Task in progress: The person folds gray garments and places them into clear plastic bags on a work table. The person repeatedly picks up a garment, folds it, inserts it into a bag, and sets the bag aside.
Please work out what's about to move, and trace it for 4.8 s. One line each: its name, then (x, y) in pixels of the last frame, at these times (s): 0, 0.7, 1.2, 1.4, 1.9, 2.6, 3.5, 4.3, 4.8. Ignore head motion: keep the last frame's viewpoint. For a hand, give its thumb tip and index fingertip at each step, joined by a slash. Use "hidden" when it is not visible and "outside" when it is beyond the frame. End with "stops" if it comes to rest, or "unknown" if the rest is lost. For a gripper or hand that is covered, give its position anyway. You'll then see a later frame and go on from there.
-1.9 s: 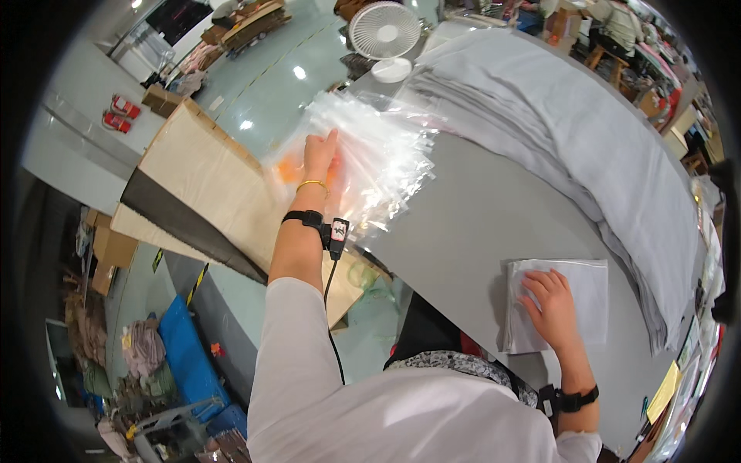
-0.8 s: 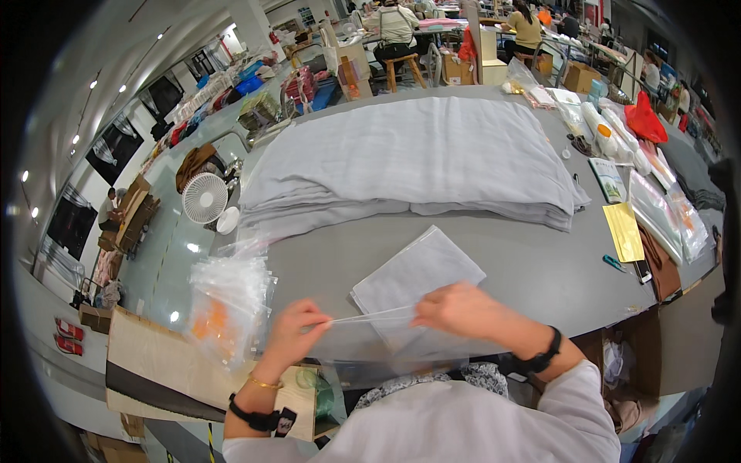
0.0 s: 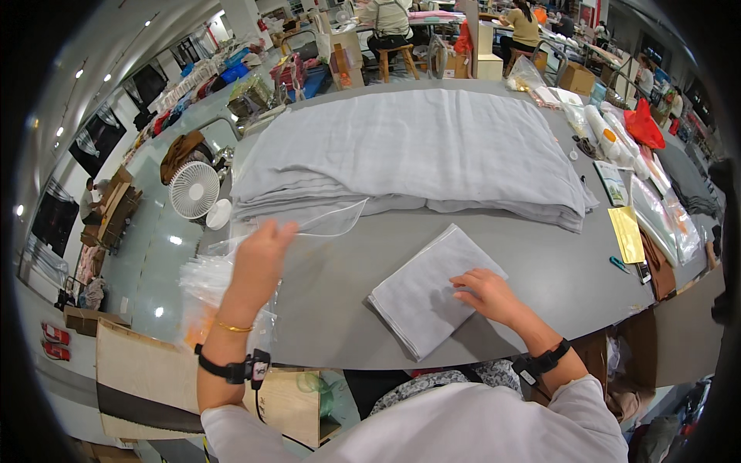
gray folded garment: (434, 292) (430, 290) (434, 309) (468, 301) (439, 309) (381, 271) (384, 296) (381, 296) (371, 302)
clear plastic zip bag: (303, 231) (295, 213) (363, 260) (369, 282) (390, 269) (381, 268) (385, 296) (381, 297) (371, 302)
left hand: (283, 242)/(288, 228) (296, 227)/(296, 212) (401, 312)/(389, 284) (390, 321)/(394, 307) (392, 317)/(404, 289) (396, 322)/(415, 290) (363, 279)/(374, 266) (389, 310)/(387, 277) (407, 321)/(404, 285)
right hand: (457, 298)/(454, 283) (462, 282)/(461, 273) (400, 329)/(396, 300) (447, 302)/(444, 285) (408, 320)/(402, 299) (365, 305)/(361, 263) (361, 340)/(341, 321) (395, 357)/(381, 309) (414, 322)/(414, 288)

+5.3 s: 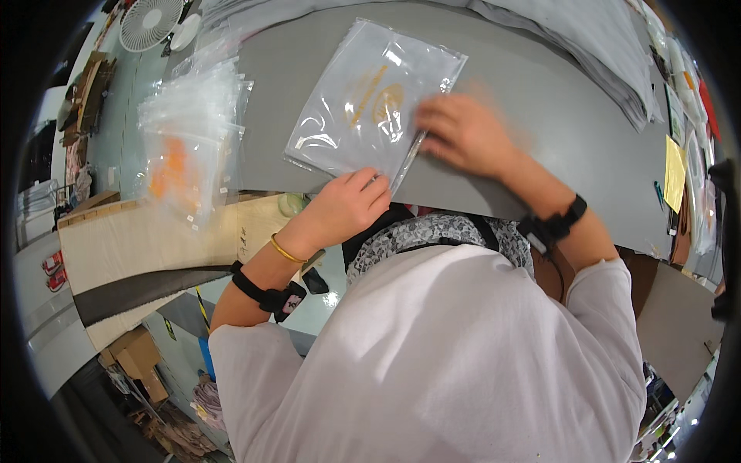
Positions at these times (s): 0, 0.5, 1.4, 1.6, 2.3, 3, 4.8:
gray folded garment: (374, 104) (383, 107) (256, 285) (230, 234) hidden hidden (260, 233)
clear plastic zip bag: (374, 104) (383, 107) (256, 285) (230, 234) hidden hidden (260, 233)
gray garment with orange tag: hidden hidden hidden hidden outside (488, 8) (467, 48)
left hand: (376, 213)/(378, 197) (368, 206)/(369, 202) (259, 282)/(261, 280) (242, 251)/(241, 246) (328, 220)/(338, 211) outside unknown
right hand: (426, 150)/(421, 121) (432, 169)/(429, 164) (407, 127)/(410, 126) (453, 133)/(456, 134) (559, 32)/(560, 32) (597, 158)/(603, 150) unknown

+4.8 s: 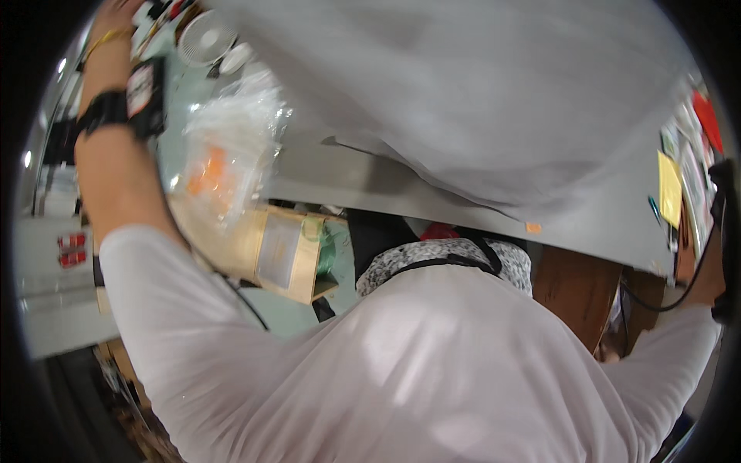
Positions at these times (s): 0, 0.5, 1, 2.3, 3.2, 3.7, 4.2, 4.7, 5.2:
gray garment with orange tag: (475, 93) (458, 40) outside (467, 150) (499, 147) (455, 142) (449, 137) (461, 132) (461, 132)
clear plastic zip bag: hidden hidden hidden hidden hidden hidden hidden (231, 160) (329, 137)
right hand: (646, 27)/(643, 23) (664, 62)/(663, 57) unknown

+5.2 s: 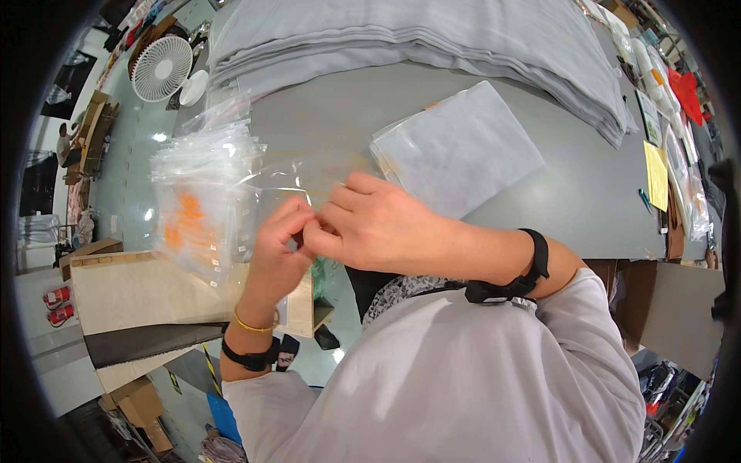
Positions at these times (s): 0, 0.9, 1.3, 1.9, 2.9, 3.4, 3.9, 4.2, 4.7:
gray garment with orange tag: (460, 153) (460, 153) (460, 153) (451, 176) (426, 153) (415, 151) (404, 144) (406, 138) (397, 139)
clear plastic zip bag: (318, 183) (424, 255) (309, 172) (365, 113) (412, 136) (405, 139) (407, 143) (408, 137) (399, 139)
left hand: (312, 232)/(309, 224) (361, 272)/(372, 249) (218, 184)/(228, 162) (409, 175)/(389, 152) (420, 223)/(443, 189) (470, 255)/(461, 211) (469, 246)/(457, 199) (426, 217)/(428, 200) (394, 134)/(389, 99)
right hand: (354, 236)/(342, 227) (473, 245)/(482, 237) (476, 176)/(474, 135) (412, 188)/(415, 155) (428, 199)/(408, 162) (444, 193)/(415, 168) (426, 183)/(392, 171) (435, 188)/(411, 169) (388, 160)/(388, 116)

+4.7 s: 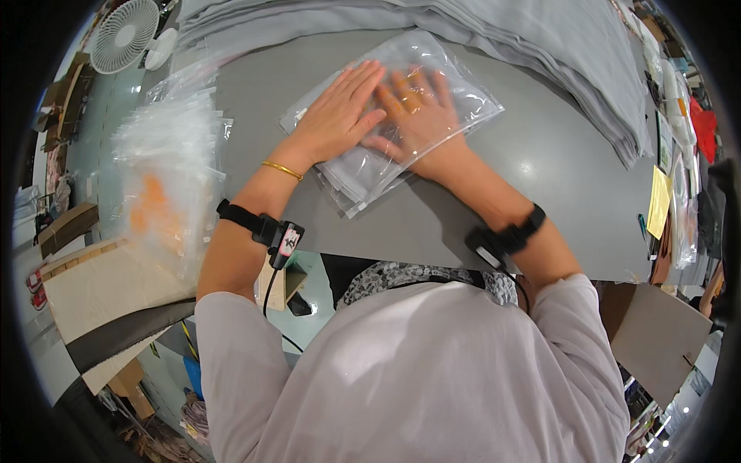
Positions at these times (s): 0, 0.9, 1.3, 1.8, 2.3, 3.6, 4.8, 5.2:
gray garment with orange tag: (388, 118) (391, 122) (386, 120) (384, 111) (382, 121) (377, 127) (233, 326) (255, 284)
clear plastic zip bag: (390, 118) (394, 122) (389, 121) (385, 114) (383, 124) (378, 131) (232, 327) (254, 285)
left hand: (384, 114)/(384, 70) (409, 135)/(417, 83) (410, 128)/(424, 86) (392, 139)/(405, 101) (383, 142)/(396, 104) (358, 227)/(361, 217) (235, 342)/(229, 325) (256, 293)/(257, 284)
right hand: (374, 141)/(380, 89) (399, 145)/(414, 86) (403, 186)/(384, 157) (373, 182)/(367, 140) (377, 190)/(374, 145) (399, 217)/(393, 203) (439, 127)/(438, 123) (442, 140)/(448, 139)

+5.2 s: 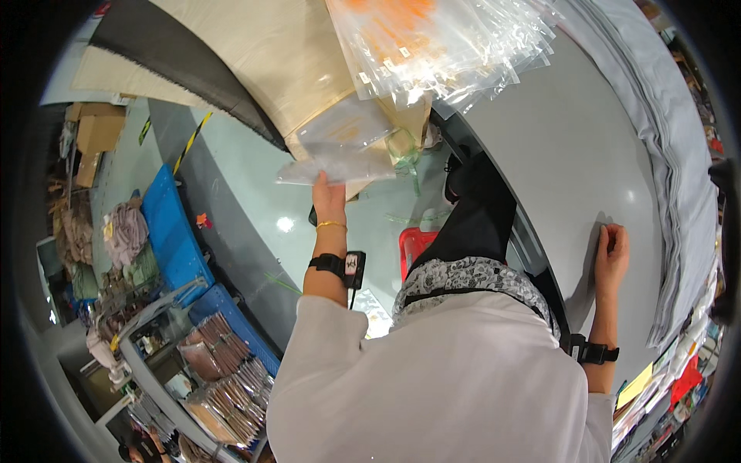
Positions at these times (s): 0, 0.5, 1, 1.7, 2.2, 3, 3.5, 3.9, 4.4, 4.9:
gray garment with orange tag: (338, 164) (340, 129) (339, 128) (339, 128) (339, 128) (339, 128) hidden hidden hidden hidden
clear plastic zip bag: (338, 164) (340, 129) (339, 128) (339, 128) (339, 128) (339, 128) hidden hidden hidden hidden
gray garment with orange tag: hidden hidden hidden (696, 192) (700, 197) (530, 137) (644, 259) (648, 265) (653, 272) (613, 260)
left hand: (321, 172)/(327, 166) (338, 154)/(348, 156) (374, 160)/(381, 163) (414, 96)/(418, 95) (665, 164)/(652, 172) outside (597, 336)/(602, 336) (593, 339)/(599, 339) (602, 351)/(605, 349) (631, 232)/(638, 235)
right hand: (605, 228)/(607, 232) (612, 235)/(613, 241) (605, 230)/(607, 236) (633, 264)/(636, 265) (694, 286)/(693, 279) (599, 336)/(595, 325) (596, 341)/(598, 345) (595, 346)/(596, 349) (597, 350)/(596, 348) (568, 374)/(570, 373)

